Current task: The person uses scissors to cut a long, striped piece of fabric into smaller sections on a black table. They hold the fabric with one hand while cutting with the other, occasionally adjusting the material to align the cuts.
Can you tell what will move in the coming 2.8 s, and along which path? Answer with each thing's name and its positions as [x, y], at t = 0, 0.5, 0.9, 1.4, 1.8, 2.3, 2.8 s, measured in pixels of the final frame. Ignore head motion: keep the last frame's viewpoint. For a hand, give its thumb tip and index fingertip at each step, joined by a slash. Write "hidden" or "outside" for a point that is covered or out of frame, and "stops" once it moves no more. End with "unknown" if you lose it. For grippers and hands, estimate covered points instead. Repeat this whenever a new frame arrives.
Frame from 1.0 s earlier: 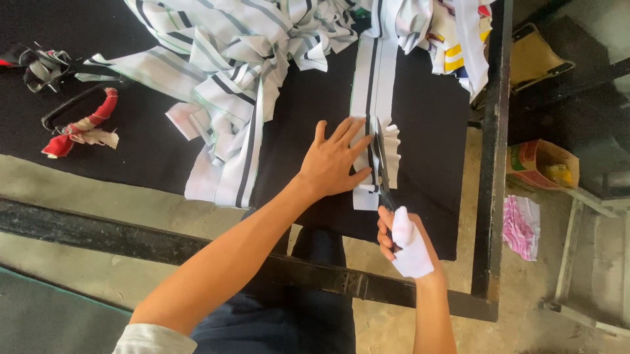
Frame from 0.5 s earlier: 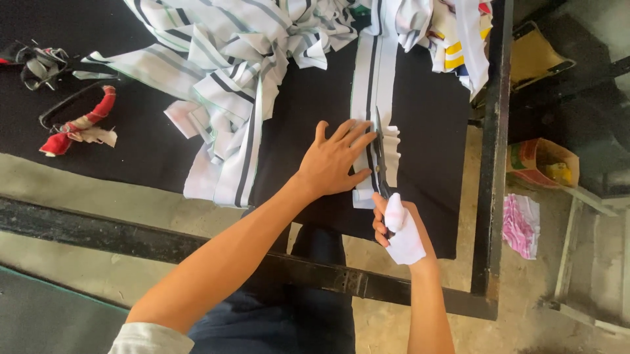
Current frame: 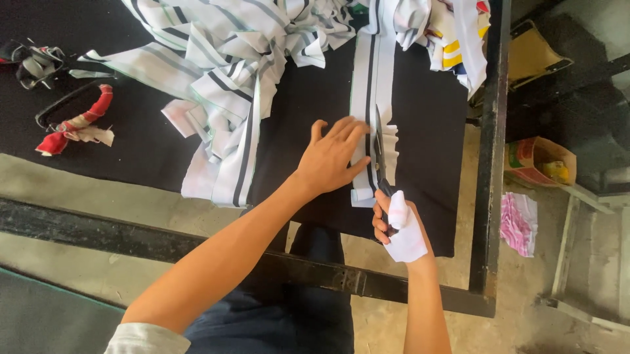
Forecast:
black-handled scissors: [381, 167] [380, 173] stops
left hand: [367, 159]/[366, 131] [363, 146]/[343, 123] [368, 149]/[360, 134] [365, 145]/[365, 135] stops
right hand: [379, 192]/[378, 215] [389, 194]/[376, 213] [376, 196]/[370, 219] [377, 199]/[370, 224] [391, 201]/[375, 222] [394, 200]/[380, 218] [388, 195]/[384, 218]

